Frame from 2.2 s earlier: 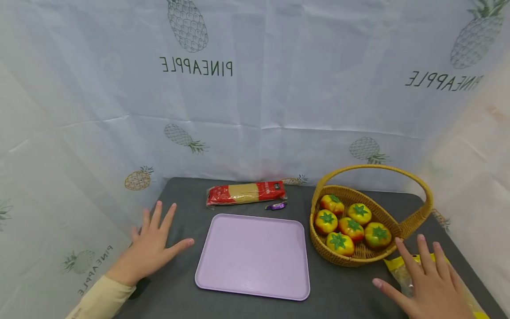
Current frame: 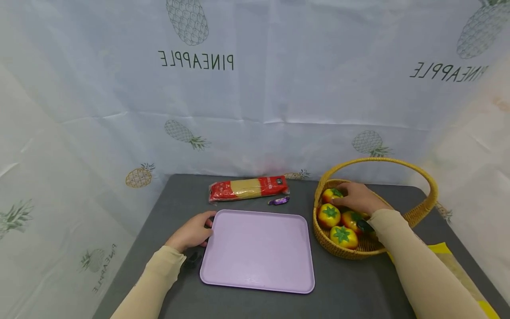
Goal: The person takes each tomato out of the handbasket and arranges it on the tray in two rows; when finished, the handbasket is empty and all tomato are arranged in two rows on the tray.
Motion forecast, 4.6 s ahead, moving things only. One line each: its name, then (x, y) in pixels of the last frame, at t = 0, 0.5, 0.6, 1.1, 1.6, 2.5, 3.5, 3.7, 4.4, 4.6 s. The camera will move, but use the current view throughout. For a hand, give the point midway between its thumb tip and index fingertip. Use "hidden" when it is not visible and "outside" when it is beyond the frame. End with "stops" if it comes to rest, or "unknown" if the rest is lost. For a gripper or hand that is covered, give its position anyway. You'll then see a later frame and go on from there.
yellow-red tomato: (332, 197) (340, 196) (343, 196) (327, 217) (268, 222) (232, 226) (232, 227) (232, 226) (231, 230) (232, 230)
right hand: (336, 196) (341, 194) (345, 194) (327, 217) (265, 224) (228, 227) stops

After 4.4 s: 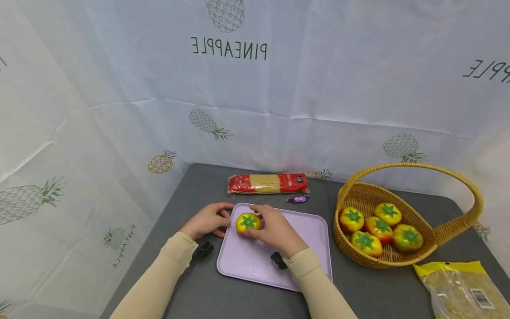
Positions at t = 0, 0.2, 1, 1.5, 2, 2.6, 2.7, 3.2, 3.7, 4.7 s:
yellow-red tomato: (407, 237) (407, 237) (407, 237) (407, 237) (406, 233) (405, 233) (406, 232) (393, 223) (343, 218) (282, 227)
right hand: (246, 221) (246, 221) (364, 229) (405, 234) (404, 234) (403, 235) (405, 234) (388, 225) (337, 217) (276, 230)

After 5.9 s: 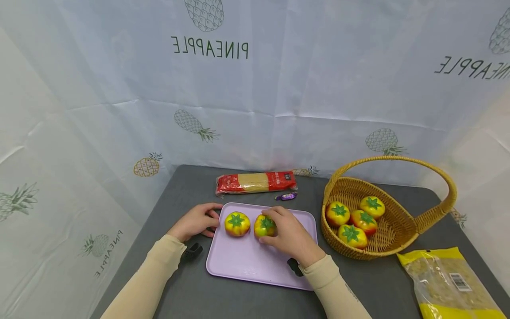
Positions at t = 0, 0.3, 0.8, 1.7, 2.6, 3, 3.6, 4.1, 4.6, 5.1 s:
yellow-red tomato: (338, 214) (338, 214) (338, 214) (338, 214) (338, 214) (338, 213) (338, 213) (340, 209) (337, 207) (307, 219)
right hand: (260, 230) (260, 229) (262, 227) (280, 224) (343, 209) (340, 209) (338, 211) (341, 208) (337, 208) (307, 221)

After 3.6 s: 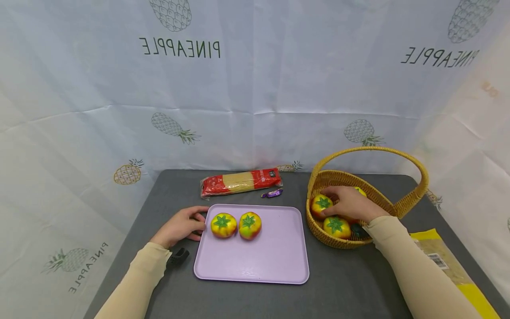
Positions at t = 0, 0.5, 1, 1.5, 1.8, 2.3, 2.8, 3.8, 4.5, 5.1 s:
yellow-red tomato: (322, 206) (323, 202) (320, 201) (291, 215) (282, 221) (278, 227) stops
right hand: (322, 204) (324, 201) (319, 201) (291, 216) (281, 223) (276, 227) (277, 227) (278, 223) (329, 214) (352, 211)

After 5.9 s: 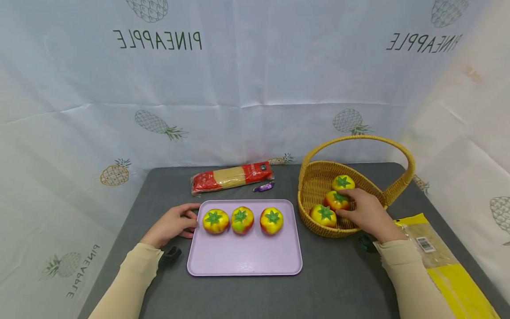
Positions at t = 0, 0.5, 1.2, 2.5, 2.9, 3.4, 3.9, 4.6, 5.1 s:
yellow-red tomato: (337, 200) (335, 195) (281, 208) (213, 251) stops
right hand: (339, 203) (338, 198) (284, 214) (209, 257) (209, 258) (208, 258) (207, 257) (211, 253) (278, 224)

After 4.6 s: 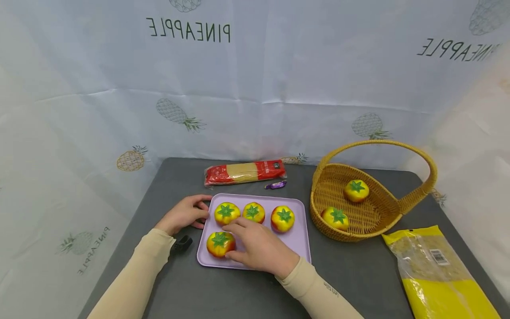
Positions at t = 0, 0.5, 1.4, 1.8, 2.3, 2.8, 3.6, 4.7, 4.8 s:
yellow-red tomato: (357, 191) (357, 191) (358, 191) (356, 191) (354, 191) (354, 189) (297, 220) (259, 243) (257, 244)
right hand: (223, 246) (291, 223) (354, 187) (357, 189) (353, 190) (351, 189) (295, 225) (255, 249) (254, 249)

